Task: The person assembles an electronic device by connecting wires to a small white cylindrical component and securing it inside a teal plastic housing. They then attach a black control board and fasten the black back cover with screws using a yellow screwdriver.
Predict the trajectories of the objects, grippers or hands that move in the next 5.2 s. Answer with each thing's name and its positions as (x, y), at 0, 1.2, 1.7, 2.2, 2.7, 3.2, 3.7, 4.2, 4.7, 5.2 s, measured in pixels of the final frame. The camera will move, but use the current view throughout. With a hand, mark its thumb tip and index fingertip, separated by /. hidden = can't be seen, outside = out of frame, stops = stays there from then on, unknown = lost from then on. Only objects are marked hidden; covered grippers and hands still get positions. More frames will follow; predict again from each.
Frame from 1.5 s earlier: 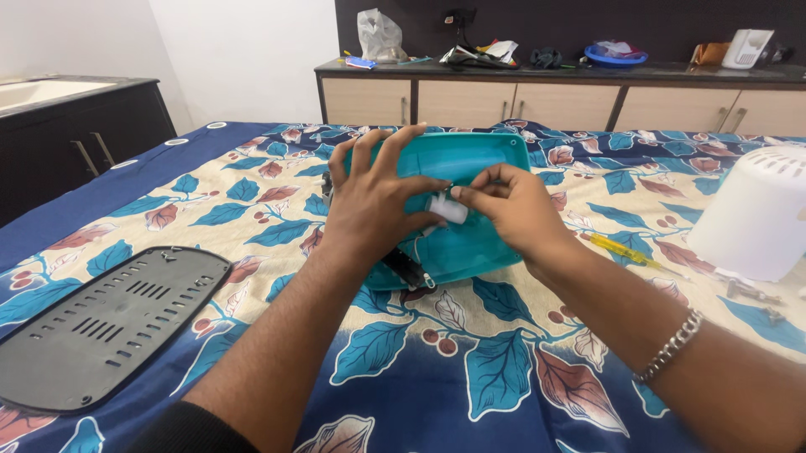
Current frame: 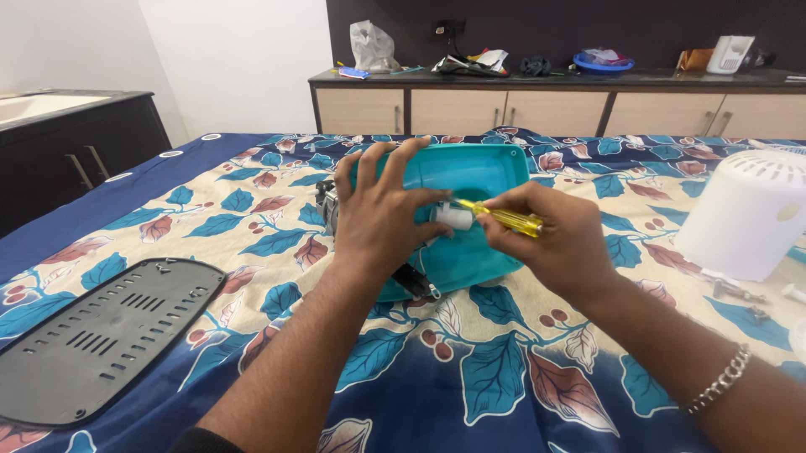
yellow screwdriver: (496, 215) (499, 213) (486, 202) (485, 198) (473, 196) (488, 201) (468, 203) (468, 211) (478, 216) (490, 216)
right hand: (482, 225)/(493, 207) (482, 212)/(499, 209) (468, 216)/(477, 198) (472, 216)/(484, 180) (483, 214)/(485, 197) (472, 222)/(461, 204) (473, 238)/(465, 215) (475, 245)/(473, 223) (470, 233)/(472, 203) (482, 223)/(490, 200)

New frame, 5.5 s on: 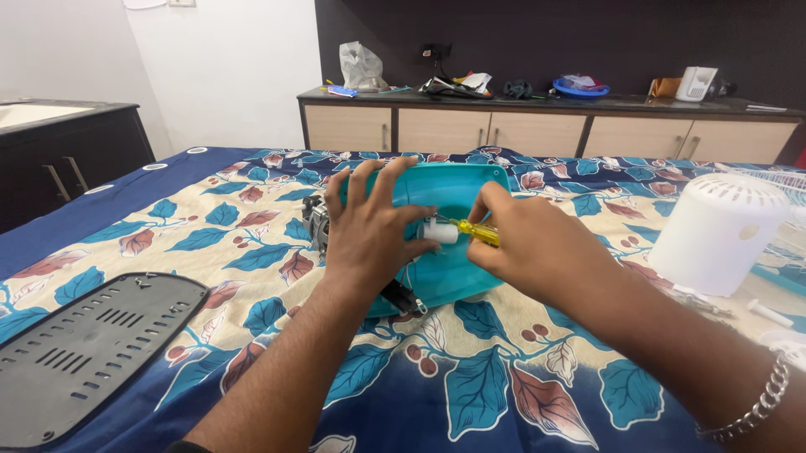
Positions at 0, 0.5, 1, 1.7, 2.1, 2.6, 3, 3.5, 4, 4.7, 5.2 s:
yellow screwdriver: (474, 229) (476, 223) (477, 220) (477, 221) (467, 219) (461, 218) (461, 230) (444, 213) hidden hidden (449, 221)
right hand: (470, 250)/(482, 217) (456, 228)/(475, 215) (462, 218)/(476, 208) (462, 224)/(462, 206) (467, 234)/(475, 200) (466, 237)/(462, 194) (462, 250)/(452, 216) (451, 234)/(441, 200) (448, 235)/(445, 217) (455, 241)/(444, 219) (449, 247)/(441, 239)

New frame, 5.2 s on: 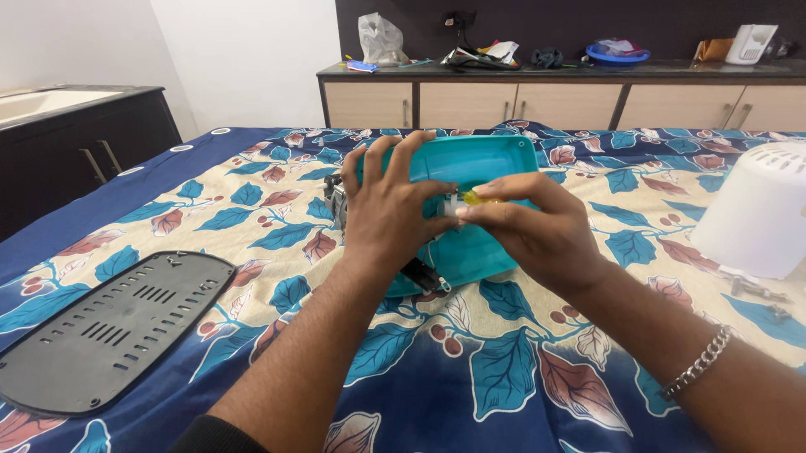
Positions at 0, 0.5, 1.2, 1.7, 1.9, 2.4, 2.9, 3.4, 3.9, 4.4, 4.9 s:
yellow screwdriver: (472, 198) (468, 196) (471, 198) (469, 192) (474, 196) (485, 205) (471, 214) (496, 199) (487, 194) (474, 202) (473, 200)
left hand: (455, 231)/(446, 194) (455, 234)/(446, 193) (453, 234)/(446, 196) (456, 237)/(445, 196) (453, 236)/(446, 195) (454, 236)/(446, 195) (453, 230)/(447, 193) (456, 231)/(445, 191) (431, 236)/(436, 198) (440, 236)/(436, 197) (442, 233)/(435, 201)
right hand: (472, 226)/(464, 216) (472, 225)/(460, 209) (470, 228)/(463, 213) (477, 211)/(476, 186) (472, 217)/(472, 187) (484, 217)/(474, 190) (458, 230)/(475, 202) (491, 215)/(490, 194) (499, 205)/(490, 188) (478, 214)/(499, 208) (484, 204)/(499, 224)

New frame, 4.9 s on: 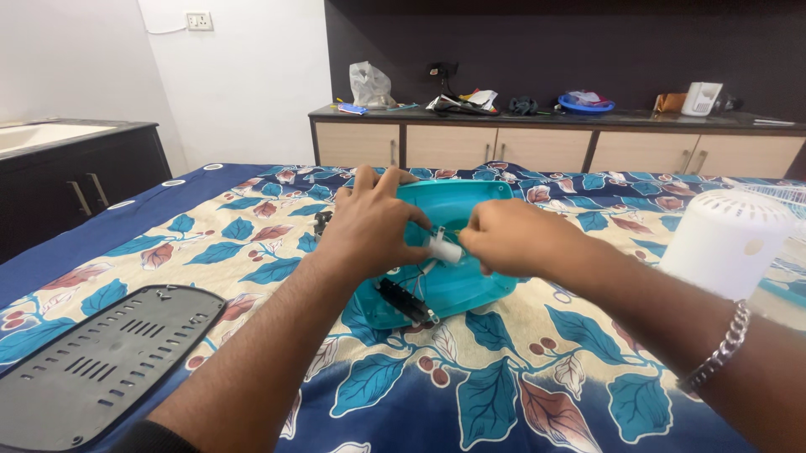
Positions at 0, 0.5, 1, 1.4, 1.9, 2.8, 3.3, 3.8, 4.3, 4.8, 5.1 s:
yellow screwdriver: (458, 234) (468, 237) (480, 241) (457, 239) (465, 237) (461, 230) (464, 231) (477, 233) (527, 179) (495, 216) (478, 240)
left hand: (429, 266)/(422, 235) (451, 251)/(444, 234) (445, 244)/(440, 236) (445, 240)/(440, 236) (445, 243)/(439, 232) (445, 246)/(435, 234) (445, 245)/(435, 235) (453, 256)/(436, 234) (432, 268)/(428, 244) (440, 260)/(435, 220) (345, 214)/(332, 195)
right hand: (468, 238)/(483, 257) (457, 225)/(468, 225) (469, 267)/(463, 224) (482, 261)/(466, 246) (476, 258)/(475, 228) (477, 245)/(476, 231) (472, 246)/(477, 227) (483, 248)/(490, 225) (550, 196)/(557, 210) (509, 232)/(486, 233) (474, 247)/(467, 254)

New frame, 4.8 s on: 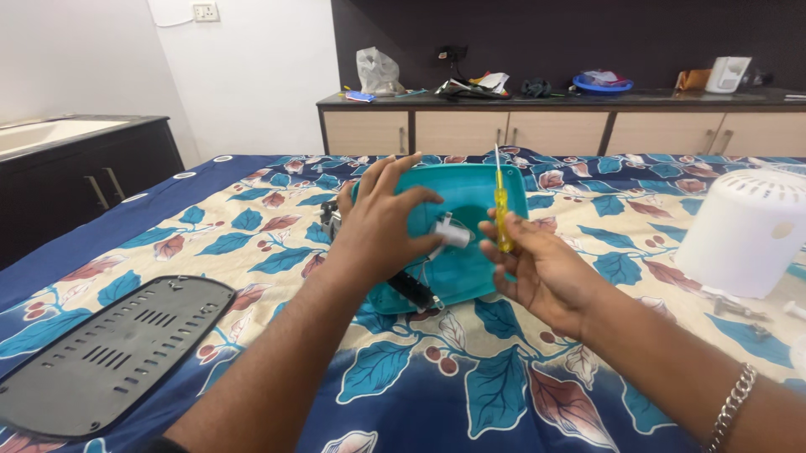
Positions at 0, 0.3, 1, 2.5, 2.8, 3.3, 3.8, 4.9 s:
yellow screwdriver: (500, 201) (483, 226) (459, 215) (510, 222) (510, 230) (485, 261) (484, 260) (494, 257)
black switch control board: (412, 289) (412, 289) (412, 289) (412, 289) (412, 289) (412, 289) hidden (416, 266)
left hand: (444, 247)/(438, 207) (348, 202)/(335, 184) (228, 309)/(220, 300) unknown
right hand: (515, 217)/(491, 219) (479, 233)/(472, 241) (435, 214)/(444, 244) (486, 222)/(491, 250) (486, 235)/(476, 242) (457, 273)/(445, 273) (459, 273)/(450, 286) (466, 266)/(454, 269)

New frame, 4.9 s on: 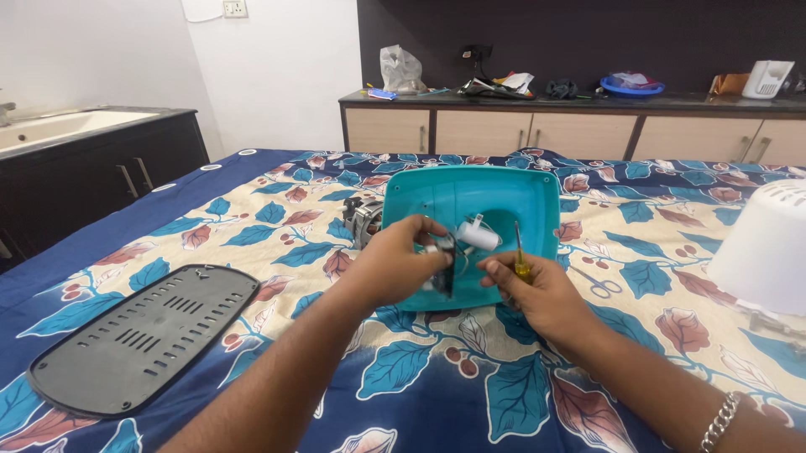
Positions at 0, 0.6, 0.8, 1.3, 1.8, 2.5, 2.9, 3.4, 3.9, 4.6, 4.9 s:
yellow screwdriver: (520, 259) (523, 254) (526, 252) (528, 251) (521, 236) (478, 242) (452, 227) (460, 207) (490, 199) (499, 199) (474, 190)
black switch control board: (441, 264) (440, 245) (451, 249) (435, 239) (444, 253) (434, 246) (432, 243) (429, 243) stops
left hand: (448, 260)/(441, 234) (445, 231)/(430, 206) (452, 253)/(441, 215) (437, 258)/(428, 221) (439, 257)/(426, 212) (407, 231)/(381, 199) (429, 263)/(402, 228) (440, 257)/(408, 220) (437, 238)/(402, 193) (430, 239)/(392, 199) (432, 239)/(393, 202)
right hand: (491, 266)/(478, 269) (485, 263)/(473, 260) (491, 254)/(475, 254) (496, 251)/(512, 279) (480, 251)/(494, 255) (452, 247)/(471, 247) (441, 238)/(461, 225) (440, 232)/(465, 219) (468, 203)/(472, 217) (456, 228)/(460, 222) (439, 213)/(439, 206)

